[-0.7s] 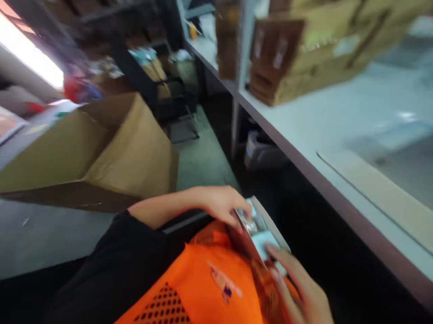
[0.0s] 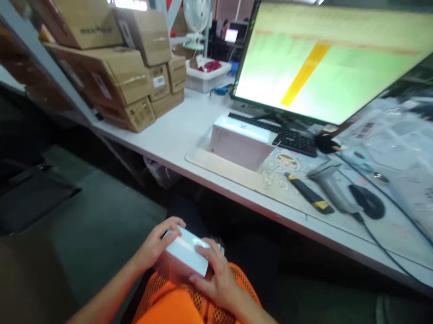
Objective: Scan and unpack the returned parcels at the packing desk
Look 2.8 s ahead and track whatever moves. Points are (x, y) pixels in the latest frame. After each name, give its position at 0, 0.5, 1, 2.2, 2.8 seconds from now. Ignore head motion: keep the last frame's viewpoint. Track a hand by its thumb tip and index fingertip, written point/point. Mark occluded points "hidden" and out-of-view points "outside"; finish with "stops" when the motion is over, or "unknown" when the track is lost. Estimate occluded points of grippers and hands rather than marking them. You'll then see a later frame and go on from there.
white product box: (183, 255) (199, 210) (216, 163) (269, 144) (269, 148)
white product box with loose tear strip: (242, 144) (242, 144) (242, 144) (242, 144) (197, 133)
gray barcode scanner: (335, 187) (335, 187) (335, 187) (312, 189) (328, 195)
right hand: (185, 298)/(191, 248) (265, 196)/(275, 164) (272, 144)/(279, 129) (308, 198)/(311, 187) (322, 203)/(324, 201)

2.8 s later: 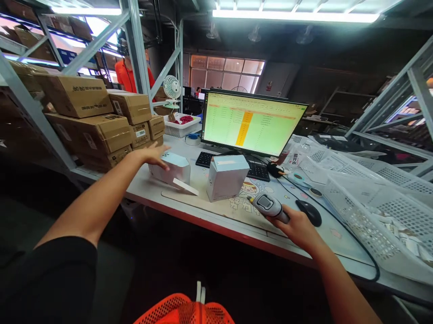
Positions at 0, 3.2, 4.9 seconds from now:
white product box with loose tear strip: (170, 169) (179, 145) (179, 145)
gray barcode scanner: (272, 208) hidden (248, 96)
blue tape dispenser: (193, 139) (183, 88) hidden
left hand: (167, 171)/(171, 148) (175, 98)/(180, 101) unknown

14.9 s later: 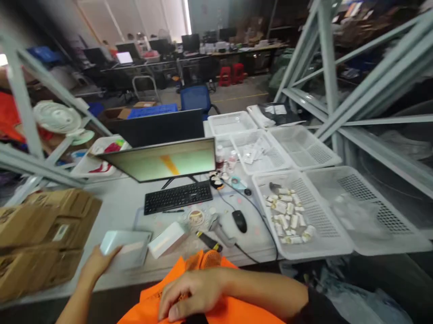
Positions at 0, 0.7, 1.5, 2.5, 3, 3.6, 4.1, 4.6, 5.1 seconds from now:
white product box: (168, 240) (168, 240) (165, 244) (167, 255) (166, 259) (163, 262) (166, 277) stops
white product box with loose tear strip: (126, 249) (126, 252) (134, 262) (112, 276) (111, 277) (108, 280) (151, 253) (155, 251) (156, 251)
gray barcode scanner: (221, 230) (221, 230) hidden hidden hidden hidden (215, 226) (201, 246) (196, 248)
left hand: (125, 238)/(117, 236) (124, 258)/(112, 246) (132, 258)/(118, 246) (86, 291)/(79, 272) (92, 289)/(85, 271) (93, 290)/(87, 271) (138, 252)/(137, 242) (142, 248)/(141, 238) (144, 247)/(141, 240)
right hand: outside outside (170, 239)/(166, 221) (164, 239)/(169, 222) (163, 242)/(168, 224) (158, 244)/(165, 223) (213, 232)/(223, 224) (198, 250)/(211, 249) (195, 258)/(204, 247)

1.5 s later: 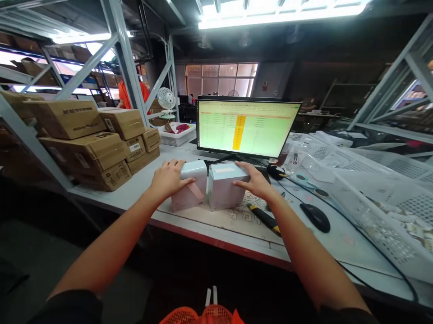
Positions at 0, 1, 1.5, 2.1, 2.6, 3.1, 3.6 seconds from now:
white product box: (227, 184) (224, 198) (224, 199) (221, 198) (219, 219) stops
white product box with loose tear strip: (189, 185) (178, 172) (176, 173) (173, 174) (213, 181) (214, 185) (215, 185)
gray barcode scanner: hidden hidden hidden hidden (282, 208) (283, 192) (276, 188)
left hand: (192, 177)/(184, 162) (169, 152)/(158, 152) (171, 157)/(161, 155) (172, 158)/(163, 155) (211, 161)/(202, 165) (213, 164)/(205, 167) (214, 165)/(203, 170)
right hand: (234, 181)/(234, 162) (229, 176)/(231, 172) (228, 177)/(230, 173) (223, 175)/(226, 172) (279, 214)/(292, 213) (275, 197)/(292, 208) (274, 199)/(279, 205)

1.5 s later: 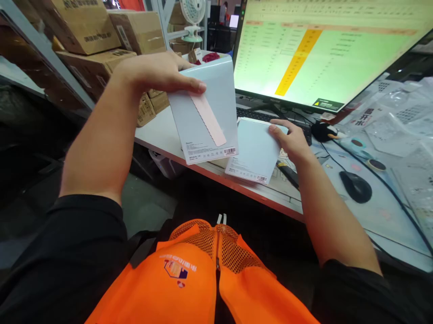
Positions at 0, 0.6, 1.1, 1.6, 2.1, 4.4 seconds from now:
white product box: (255, 150) (252, 149) (245, 168) (245, 168) (245, 168) hidden
white product box with loose tear strip: (205, 112) (201, 112) (247, 128) (247, 133) (247, 134) hidden
gray barcode scanner: hidden hidden (319, 171) (341, 151) (334, 145) (322, 174)
left hand: (202, 85)/(188, 85) (204, 87)/(190, 86) (252, 100)/(236, 107) (252, 105)/(238, 110) (253, 107)/(236, 114) unknown
right hand: (266, 126)/(267, 122) (261, 122)/(262, 121) (312, 176)/(327, 177) (326, 156)/(341, 172) (326, 158)/(323, 166) unknown

